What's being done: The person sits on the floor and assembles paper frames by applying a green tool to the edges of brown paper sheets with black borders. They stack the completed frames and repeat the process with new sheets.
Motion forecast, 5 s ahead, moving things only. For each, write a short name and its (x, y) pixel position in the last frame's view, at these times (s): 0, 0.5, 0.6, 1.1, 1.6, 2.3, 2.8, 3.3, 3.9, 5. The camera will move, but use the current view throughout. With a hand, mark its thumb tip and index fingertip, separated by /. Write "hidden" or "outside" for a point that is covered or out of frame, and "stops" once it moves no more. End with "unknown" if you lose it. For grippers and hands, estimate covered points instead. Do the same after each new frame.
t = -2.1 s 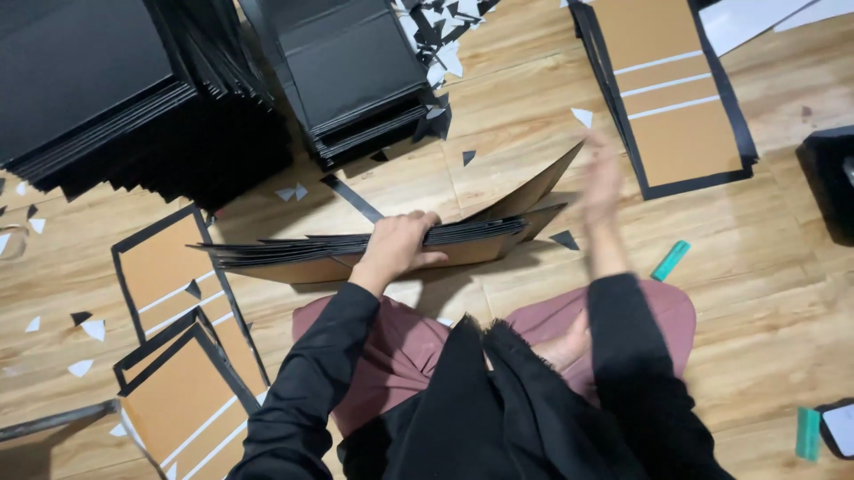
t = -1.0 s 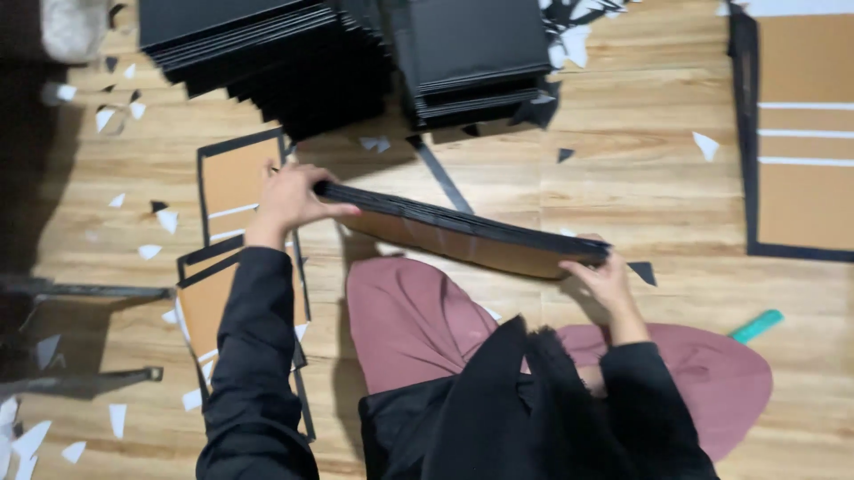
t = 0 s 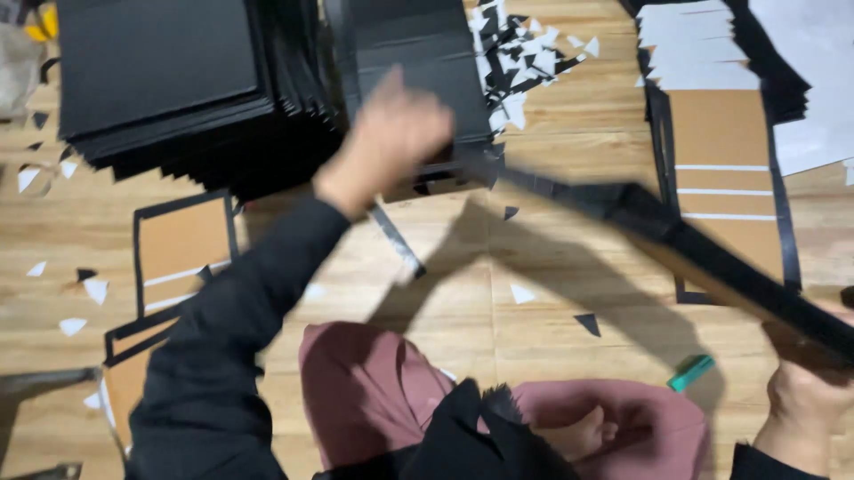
bundle of black-backed folded boards: (627, 213) (416, 63) (423, 65) (420, 87) stops
stack of brown sheets with black borders and white flaps: (721, 167) (721, 167) (721, 167) (721, 167) (725, 194) (652, 203) (535, 234) (516, 253) stops
green plastic tool: (691, 373) (691, 373) (691, 373) (691, 373) (691, 373) (691, 373) (691, 373) (702, 356) (717, 332) (717, 337)
right hand: (770, 316)/(809, 314) (421, 125)/(408, 120) (417, 135)/(409, 130) (700, 173)/(730, 166) (785, 167)/(785, 188) (696, 216)/(696, 218) (504, 272)/(497, 286) (655, 349)/(697, 352) (709, 348)/(738, 333) (703, 347)/(730, 336)

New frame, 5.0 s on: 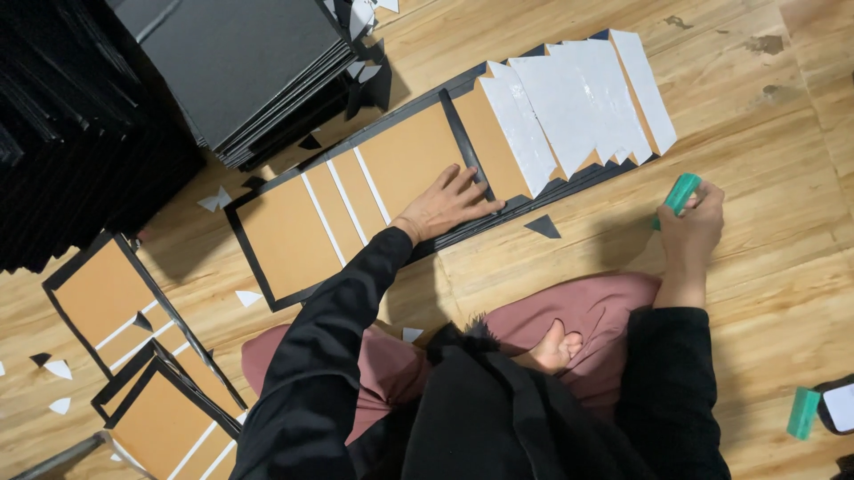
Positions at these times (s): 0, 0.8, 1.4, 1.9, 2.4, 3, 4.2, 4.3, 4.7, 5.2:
green plastic tool: (681, 195) (679, 195) (438, 96) (493, 193) (480, 242) (432, 88) (547, 193) (546, 191) (554, 187) (537, 179)
brown sheet with black border: (358, 197) (358, 197) (358, 197) (358, 197) (358, 197) (358, 197) (300, 232) stops
left hand: (461, 196)/(502, 197) (469, 204)/(497, 196) (472, 207)/(473, 202) (469, 198)/(473, 193) (468, 199)/(477, 189) (461, 194)/(459, 193) (444, 234)/(494, 217) (444, 231)/(485, 219) (443, 209)/(470, 198) (426, 215)/(446, 198)
right hand: (666, 210)/(696, 188) (666, 212)/(687, 196) (450, 118)/(443, 92) (497, 211)/(497, 182) (493, 251)/(486, 228) (444, 110)/(434, 88) (550, 210)/(555, 184) (549, 211)/(555, 184) (555, 207)/(561, 181) (532, 199)/(549, 173)

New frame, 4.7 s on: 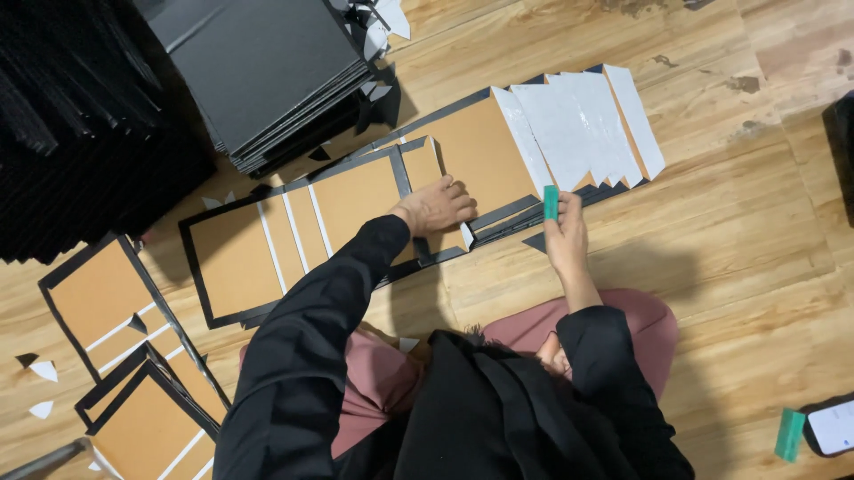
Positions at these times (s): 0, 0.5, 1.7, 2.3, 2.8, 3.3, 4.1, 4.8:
green plastic tool: (551, 203) (534, 195) (453, 247) (441, 221) (559, 232) (579, 224) (559, 211) (483, 109)
brown sheet with black border: (304, 236) (304, 236) (304, 236) (304, 236) (268, 254) (258, 242) stops
left hand: (445, 221)/(471, 211) (428, 225)/(448, 209) (421, 217)/(431, 207) (419, 213)/(430, 200) (410, 221)/(421, 203) (493, 211)/(497, 172) (495, 215)/(514, 193) (483, 218)/(497, 193)
right hand: (552, 221)/(558, 197) (530, 214)/(547, 189) (453, 258)/(451, 246) (456, 232)/(453, 224) (552, 238)/(571, 222) (576, 223)/(590, 216) (561, 213)/(574, 201) (486, 126)/(487, 109)

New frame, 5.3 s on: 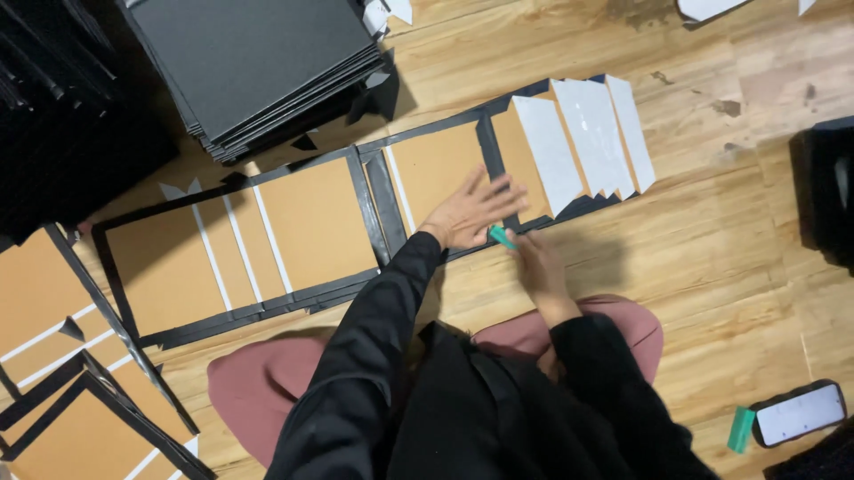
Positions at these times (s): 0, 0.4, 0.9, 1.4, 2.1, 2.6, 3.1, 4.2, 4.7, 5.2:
green plastic tool: (503, 239) (594, 226) (597, 216) (583, 216) (562, 205) (554, 226) (534, 194) (505, 233) (616, 220) (641, 207)
left hand: (486, 227)/(523, 196) (490, 231)/(514, 205) (517, 196)/(550, 172) (502, 239)/(493, 210) (456, 234)/(452, 216) (512, 197)/(529, 182) (490, 230)/(502, 193) (477, 201)/(488, 174) (482, 225)/(501, 202) (550, 202)/(559, 152)
right hand: (507, 249)/(511, 241) (595, 221)/(600, 211) (603, 207)/(609, 189) (583, 209)/(588, 194) (547, 205)/(562, 194) (542, 222)/(538, 214) (532, 201)/(537, 185) (518, 247)/(518, 233) (625, 208)/(620, 203) (652, 198)/(643, 193)

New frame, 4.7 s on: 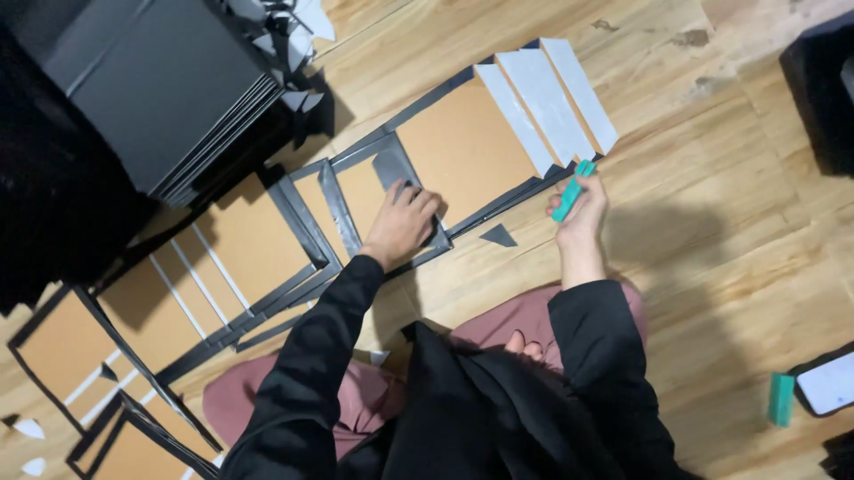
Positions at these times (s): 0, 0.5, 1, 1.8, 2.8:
green plastic tool: (572, 191) (588, 172) (571, 173) (547, 166) (501, 198)
left hand: (429, 223)/(442, 196) (491, 187)/(486, 134) (513, 174)/(528, 151) (489, 198)/(500, 155) (485, 193)/(503, 160)
right hand: (575, 177)/(575, 172) (595, 160)/(591, 156) (566, 168)/(564, 152) (549, 169)/(554, 156) (500, 206)/(507, 205)

